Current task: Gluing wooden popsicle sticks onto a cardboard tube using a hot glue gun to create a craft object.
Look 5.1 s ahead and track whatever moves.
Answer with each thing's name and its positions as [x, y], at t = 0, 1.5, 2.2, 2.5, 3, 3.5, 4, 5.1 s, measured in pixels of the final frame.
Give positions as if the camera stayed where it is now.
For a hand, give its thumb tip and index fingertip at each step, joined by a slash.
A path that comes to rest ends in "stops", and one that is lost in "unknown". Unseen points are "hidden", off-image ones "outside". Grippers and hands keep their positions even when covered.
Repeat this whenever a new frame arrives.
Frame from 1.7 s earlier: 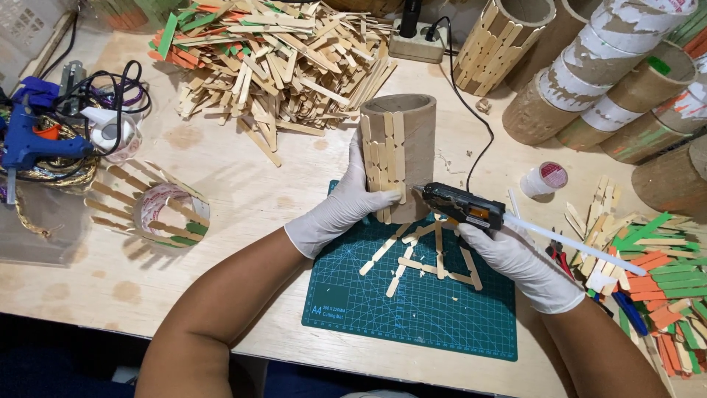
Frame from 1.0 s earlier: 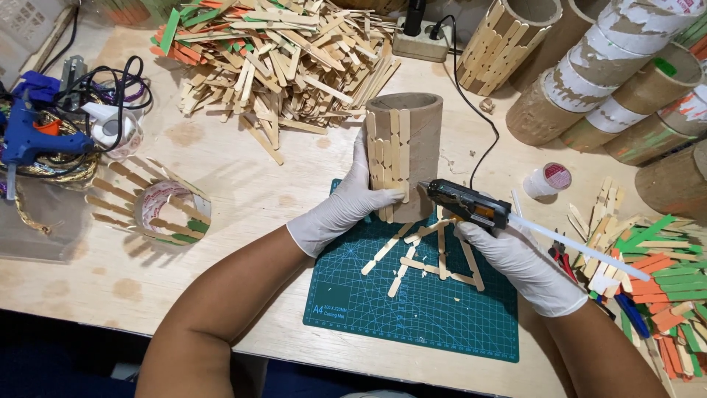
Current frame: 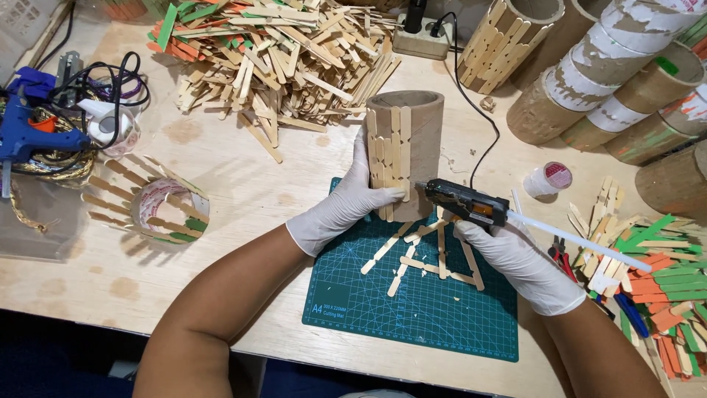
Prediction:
cardboard tube partly covered with sticks: [404, 156] [405, 159] [405, 158] [400, 155] [395, 142] [396, 151] [395, 152] [414, 171]
black hot glue gun: [470, 203] [469, 205] [457, 215] [450, 214] [561, 168] [570, 170] [570, 176] [570, 176]
notched wooden popsicle stick: [442, 248] [442, 248] [442, 248] [442, 248] [442, 248] [442, 248] [442, 248] [438, 212]
left hand: [410, 207]/[374, 126] [413, 201]/[380, 134] [414, 193]/[376, 132] [414, 187]/[365, 128] [406, 182]/[353, 104] [409, 192]/[361, 111] [406, 197]/[362, 116] [414, 219]/[385, 130]
right hand: [449, 211]/[452, 207] [454, 219]/[456, 206] [445, 216]/[453, 198] [456, 220]/[460, 196] [553, 195]/[561, 159] [546, 193]/[576, 154] [482, 237]/[462, 219] [443, 206]/[452, 174]

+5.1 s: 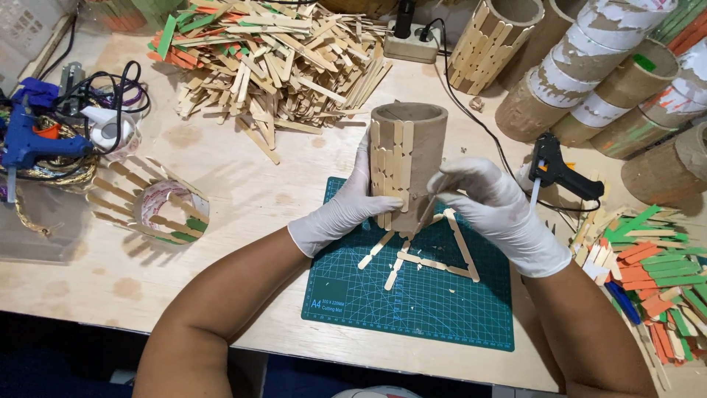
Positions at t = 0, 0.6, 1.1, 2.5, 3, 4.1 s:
notched wooden popsicle stick: [429, 202] [427, 186] [424, 184] [414, 182] stops
right hand: [433, 197]/[441, 166] [423, 181]/[426, 149] [425, 177]/[432, 145] [408, 218]/[419, 149] [406, 214]/[420, 151] [405, 214]/[419, 154]

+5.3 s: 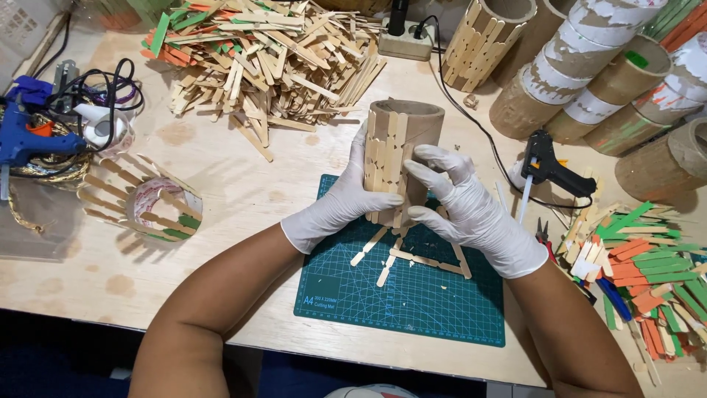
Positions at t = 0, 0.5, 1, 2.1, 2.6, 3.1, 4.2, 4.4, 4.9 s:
cardboard tube partly covered with sticks: [400, 163] [399, 163] [384, 157] [383, 154] [384, 155] [383, 155] [385, 155] stops
black hot glue gun: [545, 161] [545, 161] [545, 161] [545, 161] [545, 161] [545, 161] [524, 189] [500, 200] [460, 209]
notched wooden popsicle stick: [403, 186] [403, 188] [389, 177] [388, 175] [387, 176] [386, 176] [389, 175] stops
left hand: [403, 208]/[377, 128] [406, 204]/[373, 126] [393, 187]/[352, 122] [389, 184]/[348, 121] [387, 185]/[351, 122] [387, 184]/[348, 121] [391, 185]/[353, 122] [392, 186]/[353, 121] [396, 198]/[357, 124]
right hand: [405, 209]/[407, 160] [405, 209]/[403, 167] [623, 170]/[601, 170] [585, 176]/[607, 156] [583, 213]/[567, 201] [561, 196]/[563, 164] [544, 227]/[526, 178] [511, 230]/[481, 194] [462, 234]/[449, 223]

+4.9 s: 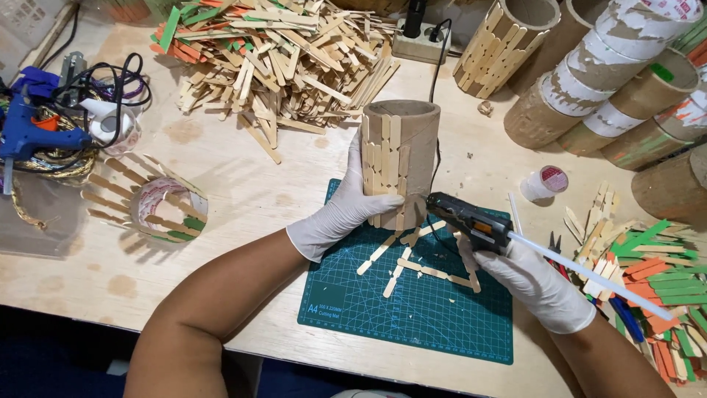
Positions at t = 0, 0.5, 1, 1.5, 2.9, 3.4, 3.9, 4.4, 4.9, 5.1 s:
right hand: [472, 248]/[459, 235] [464, 257]/[451, 231] [471, 244]/[462, 232] [480, 245]/[463, 236] [463, 249]/[458, 235] [459, 247]/[461, 246] [457, 244]/[457, 242] stops

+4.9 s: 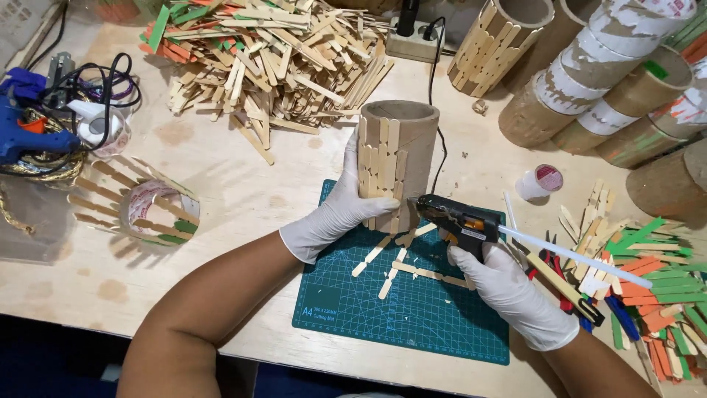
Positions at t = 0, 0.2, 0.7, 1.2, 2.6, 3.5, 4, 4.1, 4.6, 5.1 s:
black hot glue gun: [460, 220] [460, 219] [461, 219] [461, 220] [557, 168] [561, 175] stops
notched wooden popsicle stick: [429, 274] [429, 274] [429, 274] [429, 274] [429, 274] [429, 274] [422, 271] [422, 272] [436, 216] [438, 206]
left hand: [402, 215]/[365, 133] [401, 214]/[365, 131] [402, 212]/[367, 131] [402, 211]/[365, 129] [400, 200]/[363, 128] [398, 205]/[361, 127] [401, 212]/[365, 131] stops
right hand: [449, 244]/[449, 244] [450, 244]/[451, 244] [448, 248]/[450, 246] [448, 242]/[449, 241] [564, 202]/[578, 161] [463, 298]/[448, 300] [430, 279]/[412, 275] [433, 277]/[411, 272] [440, 220]/[446, 172] [438, 211]/[432, 170]

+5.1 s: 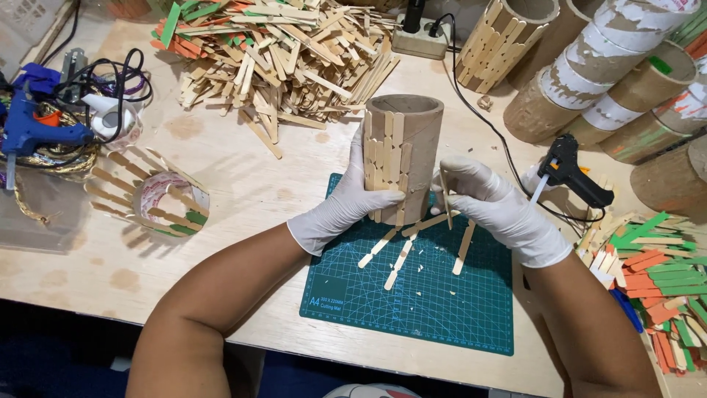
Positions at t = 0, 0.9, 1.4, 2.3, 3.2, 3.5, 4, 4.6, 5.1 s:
notched wooden popsicle stick: [446, 197] [437, 190] [440, 199] [431, 212] [470, 249] [486, 264] [457, 296] stops
right hand: [446, 202]/[440, 162] [436, 184]/[453, 144] [437, 199]/[452, 152] [434, 202]/[454, 166] [451, 199]/[439, 203] [474, 242]/[461, 202] [447, 209]/[436, 210] [476, 192]/[482, 199] [465, 278]/[454, 271]

